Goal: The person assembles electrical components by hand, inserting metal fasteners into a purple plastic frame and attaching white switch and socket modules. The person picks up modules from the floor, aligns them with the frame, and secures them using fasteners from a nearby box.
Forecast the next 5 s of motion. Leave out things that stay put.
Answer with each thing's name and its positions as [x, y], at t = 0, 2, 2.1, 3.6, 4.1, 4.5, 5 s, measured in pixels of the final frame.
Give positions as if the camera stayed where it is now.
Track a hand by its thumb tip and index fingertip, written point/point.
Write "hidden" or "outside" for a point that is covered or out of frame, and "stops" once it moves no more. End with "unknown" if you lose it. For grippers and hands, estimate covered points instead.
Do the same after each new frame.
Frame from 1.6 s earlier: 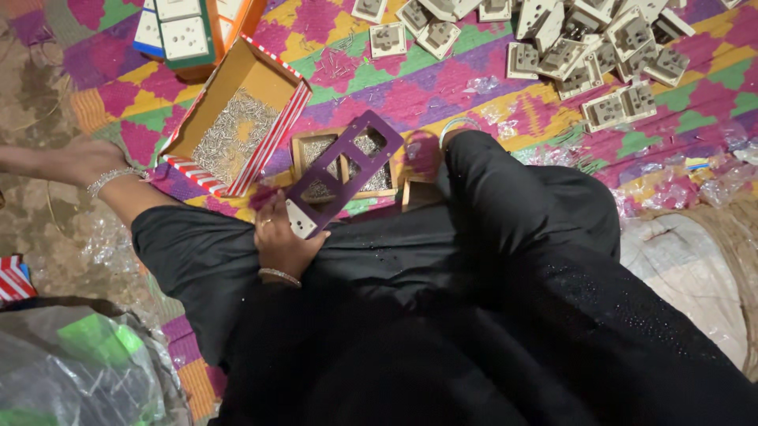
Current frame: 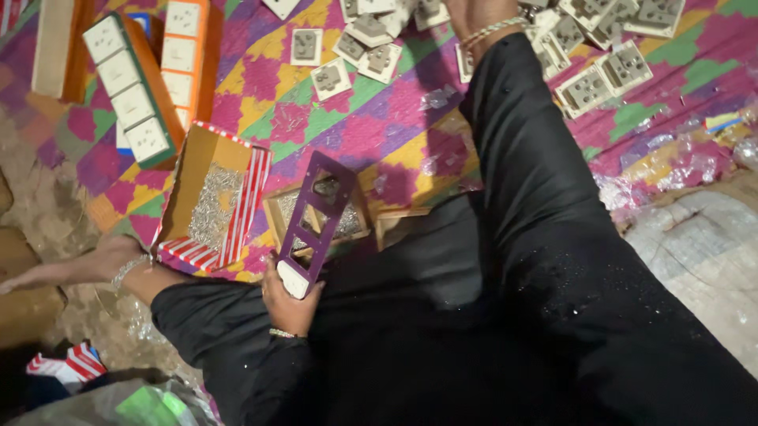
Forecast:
purple plastic frame with socket: [316, 222] [311, 217] [313, 217] [259, 197] [265, 207] [267, 208] [273, 210]
white switch module: hidden hidden hidden hidden [408, 134] [407, 132] [378, 128]
left hand: [321, 283]/[268, 257] [316, 281]/[263, 254] [316, 280]/[263, 253] [283, 270]/[217, 257] [296, 268]/[234, 256] [297, 270]/[239, 258] [300, 270]/[241, 255]

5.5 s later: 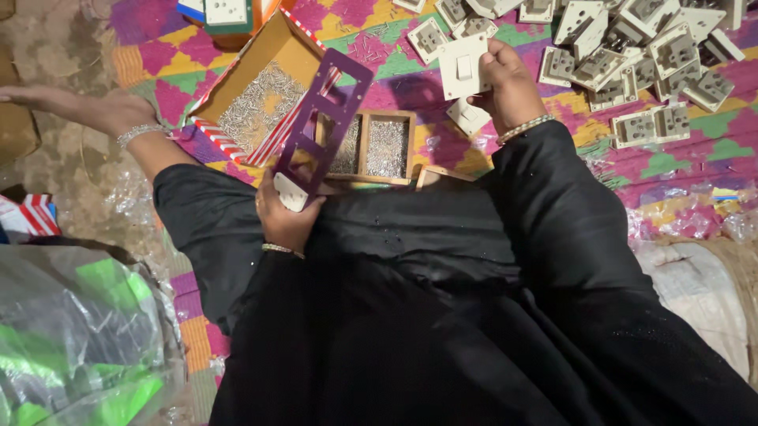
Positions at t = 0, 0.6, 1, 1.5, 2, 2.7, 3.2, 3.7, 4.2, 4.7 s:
purple plastic frame with socket: [321, 128] [354, 153] [359, 163] [376, 170] [399, 175] [377, 139] [374, 136] [386, 169] [381, 166] [385, 153]
white switch module: [463, 66] [402, 123] [399, 127] [398, 144] [394, 197] [349, 159] [345, 166] [353, 187] [347, 181] [357, 168]
left hand: [323, 196]/[268, 163] [332, 210]/[292, 167] [338, 213]/[301, 166] [342, 218]/[311, 174] [365, 225]/[344, 174] [351, 205]/[312, 164] [346, 202]/[308, 159] [344, 223]/[320, 164] [355, 216]/[334, 154] [365, 205]/[334, 136]
right hand: [483, 59]/[472, 45] [433, 119]/[421, 98] [427, 118]/[417, 95] [413, 122]/[403, 100] [375, 164]/[358, 157] [376, 160]/[372, 128] [376, 177]/[374, 140] [411, 207]/[370, 138] [402, 186]/[370, 138] [412, 175]/[385, 126]

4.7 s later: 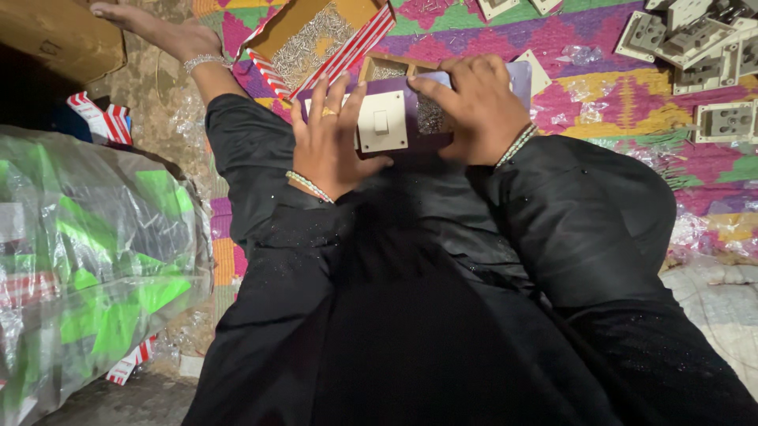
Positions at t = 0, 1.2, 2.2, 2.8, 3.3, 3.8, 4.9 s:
purple plastic frame with socket: [412, 110] [591, 22] [587, 6] [525, 36] [453, 91] [444, 86] [425, 121]
white switch module: [381, 122] [552, 2] outside [498, 23] [421, 74] [407, 78] [397, 137]
white switch module: [532, 73] [532, 73] [514, 87] [409, 80] [431, 101] [441, 84] [446, 122]
left hand: [386, 163]/[361, 84] [442, 164]/[433, 165] [497, 90]/[498, 76] [384, 106]/[384, 72] [414, 123]/[416, 105] [430, 116]/[428, 101] [394, 170]/[397, 88]
right hand: [438, 139]/[413, 79] [593, 61]/outside [570, 62]/outside [525, 88]/[553, 11] [458, 134]/[467, 43] [447, 129]/[466, 35] [447, 163]/[425, 85]

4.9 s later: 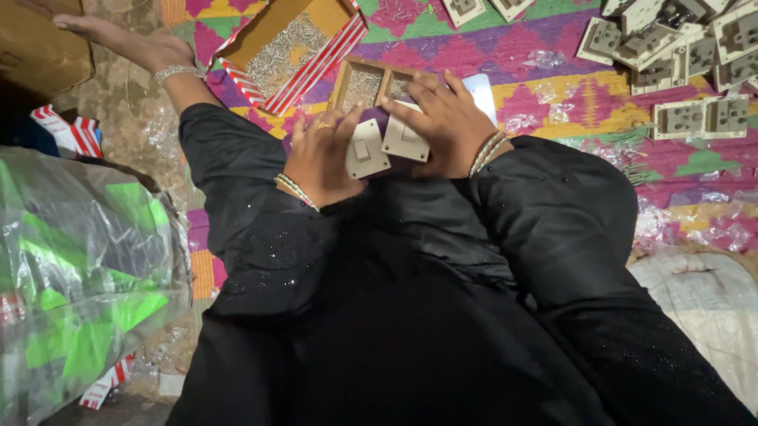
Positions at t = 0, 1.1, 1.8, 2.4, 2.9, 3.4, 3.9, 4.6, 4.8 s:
purple plastic frame with socket: [391, 133] [384, 129] [403, 113] [468, 82] [476, 70] [475, 63] [487, 58] [471, 73] [463, 80]
white switch module: [365, 149] [362, 140] [379, 120] [438, 76] [449, 58] [453, 50] [464, 45] [446, 62] [433, 71]
white switch module: [407, 134] [401, 126] [419, 114] [465, 95] [475, 67] [465, 55] [478, 57] [470, 76] [457, 84]
red-striped cardboard box of screws: [288, 51] [288, 51] [288, 51] [288, 51] [288, 51] [287, 55] [271, 58] [333, 95] [343, 87]
left hand: [365, 181]/[361, 102] [356, 163]/[349, 95] [367, 145]/[347, 69] [379, 107]/[341, 55] [368, 118]/[364, 115] [304, 80]/[294, 72] [281, 107]/[279, 104] [345, 146]/[337, 150] [338, 123]/[329, 132]
right hand: [415, 173]/[387, 99] [422, 158]/[396, 78] [421, 141]/[417, 72] [453, 119]/[465, 49] [466, 105]/[478, 37] [470, 101]/[482, 31] [478, 96]/[495, 31] [462, 109]/[474, 43] [449, 115]/[460, 50]

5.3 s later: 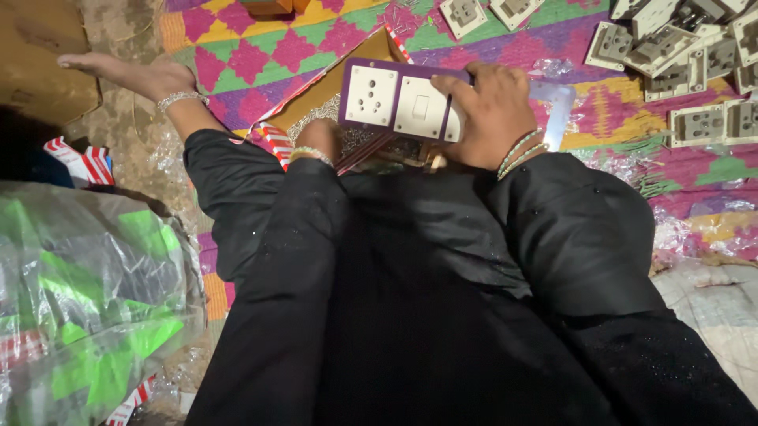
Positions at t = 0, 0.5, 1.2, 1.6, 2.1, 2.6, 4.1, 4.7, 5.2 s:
purple plastic frame with socket: [452, 106] [437, 119] [415, 136] [418, 138] [424, 131] [446, 113] [447, 115] [443, 123] [447, 124]
white switch module: [420, 108] [405, 123] [384, 151] [389, 152] [390, 133] [410, 109] [411, 114] [408, 123] [412, 122]
white switch module: [456, 122] [441, 134] [422, 154] [422, 156] [429, 145] [447, 129] [447, 131] stops
left hand: [339, 132]/[336, 132] [314, 116]/[313, 112] [367, 133]/[366, 127] [377, 137]/[368, 127] [338, 117]/[334, 100] [326, 140]/[320, 137] [340, 123]/[341, 116] [391, 143]/[383, 138] [384, 163]/[387, 136]
right hand: [436, 148]/[438, 78] [424, 158]/[418, 93] [421, 168]/[392, 118] [422, 170]/[396, 116] [424, 161]/[407, 103] [428, 154]/[436, 80] [431, 159]/[431, 86] [428, 163]/[428, 98] [432, 163]/[430, 94]

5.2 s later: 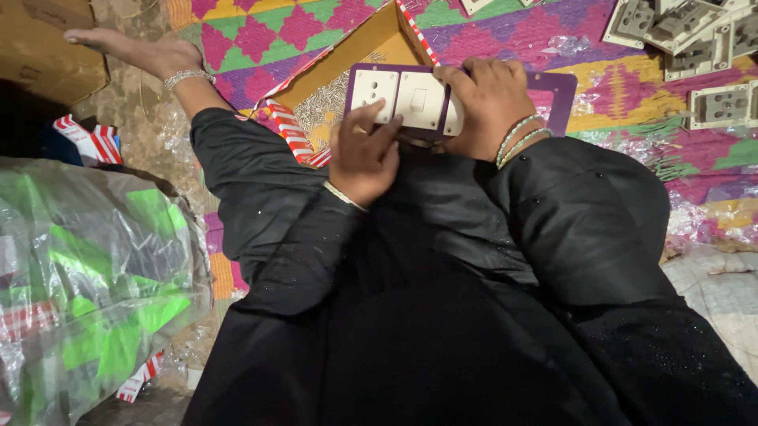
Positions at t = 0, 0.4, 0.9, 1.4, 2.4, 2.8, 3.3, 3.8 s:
purple plastic frame with socket: [455, 103] [461, 87] [460, 91] [440, 112] [439, 112] [461, 80] [469, 79] [462, 82]
white switch module: [419, 101] [426, 81] [423, 87] [406, 113] [419, 86] [425, 74] [432, 74] [427, 78]
white switch module: [455, 115] [460, 103] [460, 106] [441, 122] [438, 127] [460, 94] stops
left hand: [390, 144]/[393, 116] [347, 120]/[339, 101] [336, 111]/[334, 111] [394, 95]/[387, 95] [428, 120]/[423, 89] [286, 53]/[273, 48] [119, 25]/[103, 24] [349, 93]/[345, 84]
right hand: [439, 144]/[438, 70] [443, 132]/[451, 53] [439, 135]/[448, 56] [432, 143]/[426, 61] [433, 140]/[416, 70] [433, 124]/[451, 30] [445, 122]/[459, 27] [443, 121]/[451, 35]

